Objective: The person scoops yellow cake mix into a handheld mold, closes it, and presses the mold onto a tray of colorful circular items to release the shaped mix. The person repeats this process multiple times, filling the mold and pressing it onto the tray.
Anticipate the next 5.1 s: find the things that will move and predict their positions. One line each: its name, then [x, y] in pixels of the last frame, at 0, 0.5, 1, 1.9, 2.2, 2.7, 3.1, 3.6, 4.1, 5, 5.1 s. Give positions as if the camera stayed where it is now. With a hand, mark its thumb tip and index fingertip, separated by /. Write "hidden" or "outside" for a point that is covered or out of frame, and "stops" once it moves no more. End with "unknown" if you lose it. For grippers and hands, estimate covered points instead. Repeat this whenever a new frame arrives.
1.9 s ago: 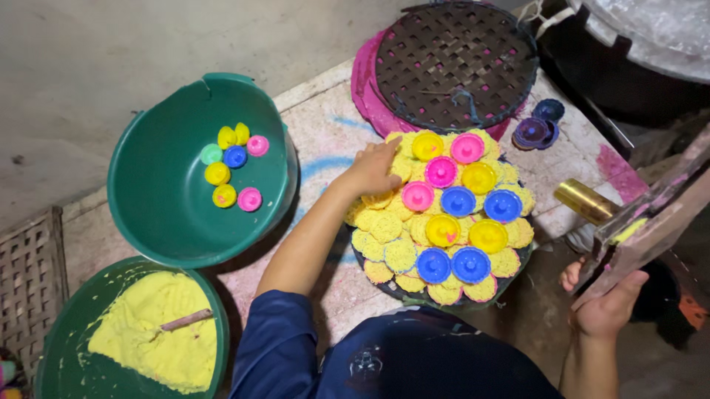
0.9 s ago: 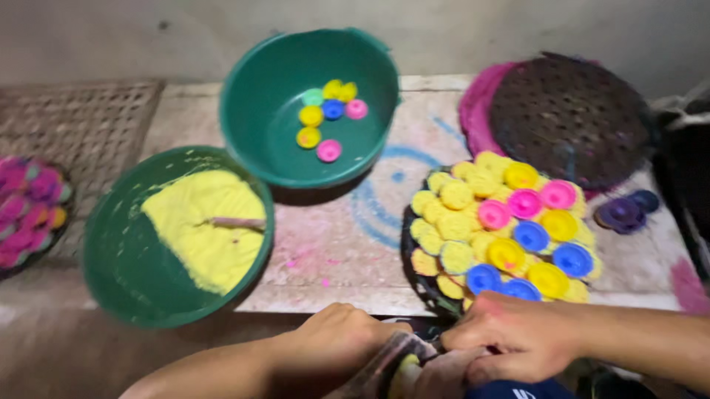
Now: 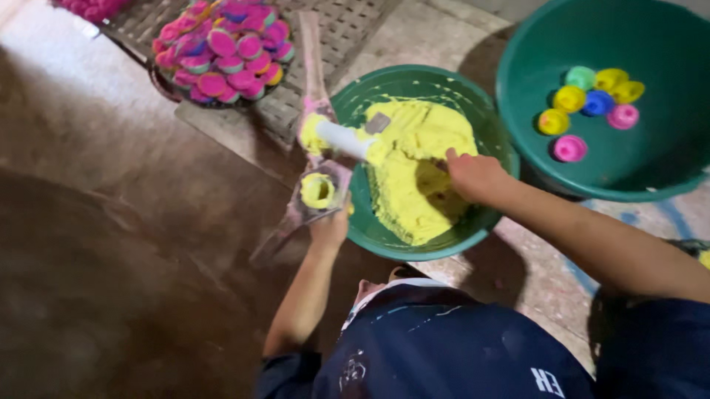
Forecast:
metal hand press mold with brass tube: [322, 172] [337, 180] [336, 181] [406, 197] [403, 186] [391, 176] [363, 166] [364, 158] [365, 137] [365, 147] [366, 153]
pink-handled spatula knife: [438, 165] [421, 178] [434, 210] [439, 213] [428, 196] [445, 189] [428, 186] [439, 184] [437, 192] [485, 165] [484, 164]
left hand: [349, 190]/[335, 171] [362, 184]/[353, 170] [357, 184]/[346, 165] [416, 217]/[419, 180] [417, 207]/[406, 165] [399, 194]/[380, 142] [382, 183]/[381, 153] [387, 171]/[382, 144] [382, 162]/[368, 124] [360, 190]/[376, 160] [365, 192]/[383, 166]
right hand: [452, 182]/[452, 156] [431, 183]/[420, 174] [454, 218]/[435, 210] [466, 230]/[462, 220] [464, 212]/[461, 205] [511, 209]/[482, 194] [503, 208]/[496, 199] [491, 211]/[466, 185] [450, 212]/[436, 185] [495, 184]/[479, 152] [499, 180]/[483, 148]

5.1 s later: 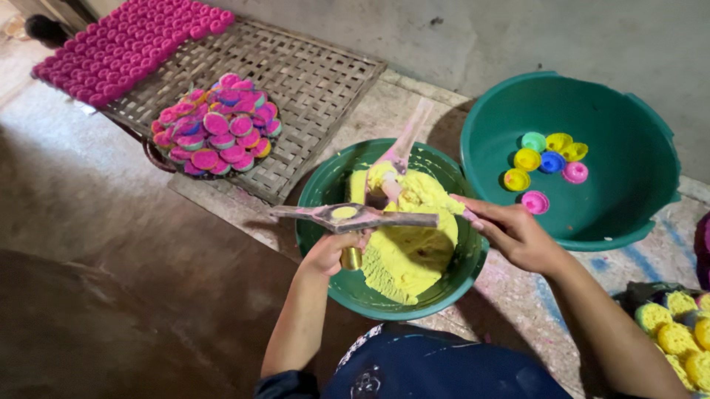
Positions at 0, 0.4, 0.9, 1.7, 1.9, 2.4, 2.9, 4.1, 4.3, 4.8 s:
metal hand press mold with brass tube: [361, 205] [333, 183] [553, 283] outside outside outside outside outside outside outside
pink-handled spatula knife: [464, 212] [428, 238] [446, 236] [477, 232] stops
round tray stacked with colorful cake cups: [679, 335] [679, 335] [679, 335] [679, 335] [679, 335] outside outside outside stops
left hand: [361, 241]/[375, 216] [340, 218]/[344, 201] [504, 316]/[515, 286] outside outside [626, 365]/[603, 314] [651, 285]/[651, 265] outside outside outside
right hand: [478, 225]/[461, 198] [445, 251]/[433, 226] [678, 277]/[663, 183] outside outside outside outside outside outside outside

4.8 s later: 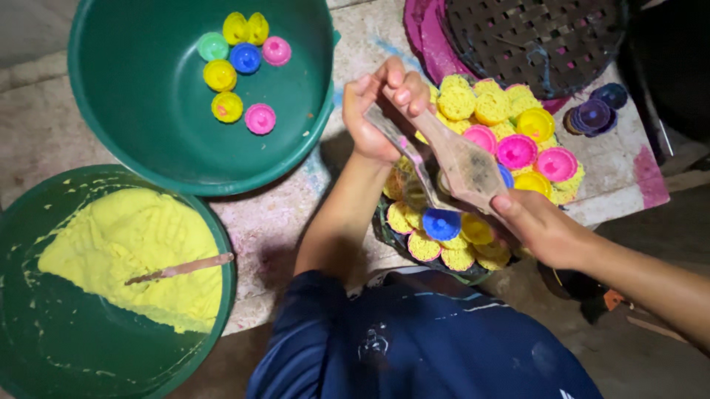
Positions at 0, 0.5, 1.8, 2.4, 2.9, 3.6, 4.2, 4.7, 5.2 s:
metal hand press mold with brass tube: [460, 172] [481, 161] [510, 153] [507, 153] [512, 146] [518, 140] [490, 253] outside outside
left hand: [368, 80]/[393, 89] [386, 71]/[409, 78] [419, 71]/[446, 91] [418, 72]/[439, 96] [421, 69]/[440, 92] [437, 89]/[471, 103] [515, 292]/[531, 257] outside outside
right hand: [501, 196]/[495, 226] [524, 189]/[517, 217] [554, 164]/[548, 212] [554, 166]/[552, 206] [550, 163]/[548, 185] [568, 162]/[563, 188] [566, 290]/[557, 242] outside outside

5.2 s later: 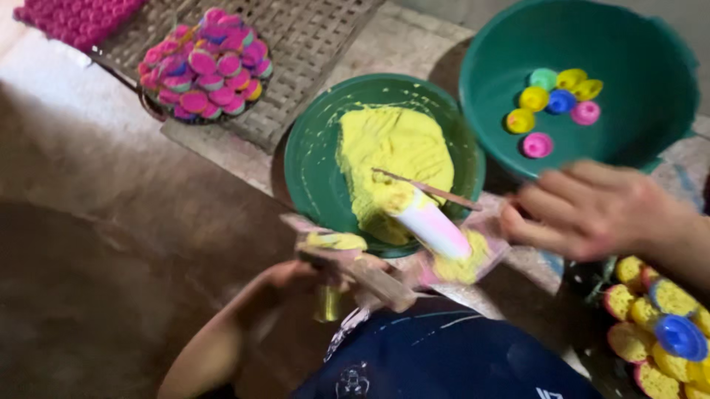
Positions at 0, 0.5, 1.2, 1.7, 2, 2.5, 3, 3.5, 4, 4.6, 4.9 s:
metal hand press mold with brass tube: [372, 255] [320, 182] [317, 178] [384, 175] [399, 191] [356, 150] [362, 148] [368, 153] [393, 181] [387, 187] [355, 161]
pink-handled spatula knife: [430, 190] [419, 178] [407, 217] [461, 183] [488, 203] [406, 196] [410, 197] [416, 200] [496, 194] [488, 209] [398, 175]
left hand: [323, 272]/[357, 254] [337, 184]/[316, 164] [339, 180]/[328, 164] [395, 201]/[383, 158] [406, 214]/[409, 179] [371, 152]/[337, 122] [371, 159]/[333, 115] [376, 161]/[355, 120] [401, 190]/[395, 151] [396, 210]/[398, 169] [365, 171]/[345, 134]
right hand: [521, 199]/[510, 199] [441, 186]/[434, 177] [426, 224]/[416, 223] [484, 185]/[470, 178] [427, 209]/[423, 199] [415, 218]/[404, 185] [420, 221]/[415, 192] [426, 218]/[417, 190] [436, 205]/[433, 196] [424, 210]/[421, 202] [417, 201]/[403, 167]

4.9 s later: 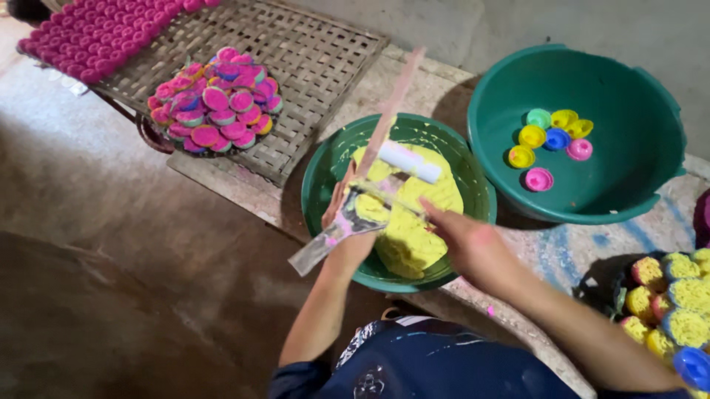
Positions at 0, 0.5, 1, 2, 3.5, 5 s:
metal hand press mold with brass tube: [368, 194] [370, 180] [381, 181] [703, 337] outside outside
pink-handled spatula knife: [408, 206] [410, 234] [438, 212] [416, 210] stops
left hand: [378, 203]/[358, 168] [382, 192]/[346, 147] [374, 198]/[366, 149] [668, 372]/[643, 324] [693, 230]/[709, 223] outside
right hand: [435, 236]/[420, 202] [424, 249]/[417, 226] [459, 226]/[438, 214] outside outside outside

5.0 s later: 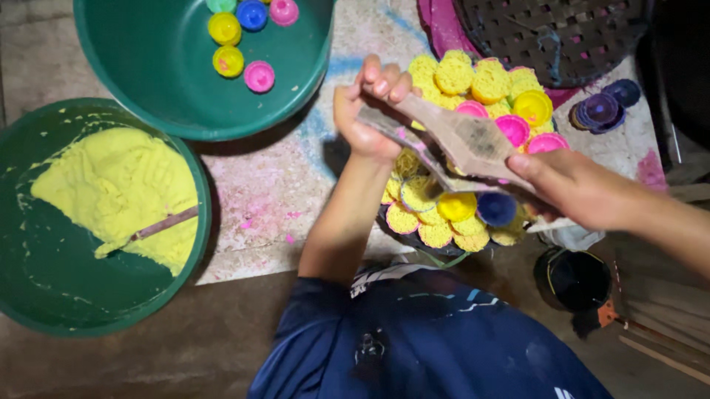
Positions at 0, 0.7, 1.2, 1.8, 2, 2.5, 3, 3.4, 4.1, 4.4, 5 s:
metal hand press mold with brass tube: [466, 146] [507, 131] [536, 154] [513, 151] [524, 153] [532, 144] [539, 147] [543, 141] [508, 398] outside [52, 389]
left hand: [353, 82]/[365, 81] [398, 161]/[405, 129] [420, 61]/[454, 80] [404, 63]/[429, 90] [423, 70]/[445, 94] [425, 57]/[449, 83] [434, 45]/[464, 68] [443, 176]/[445, 158] [535, 397]/[567, 367] outside outside/[66, 394]
right hand: [510, 157]/[523, 200] [567, 163]/[537, 192] [583, 156]/[583, 221] [557, 164]/[552, 202] [570, 162]/[577, 207] [579, 156]/[573, 184] [588, 162]/[580, 194] [602, 175]/[567, 195] outside/[596, 345] outside outside

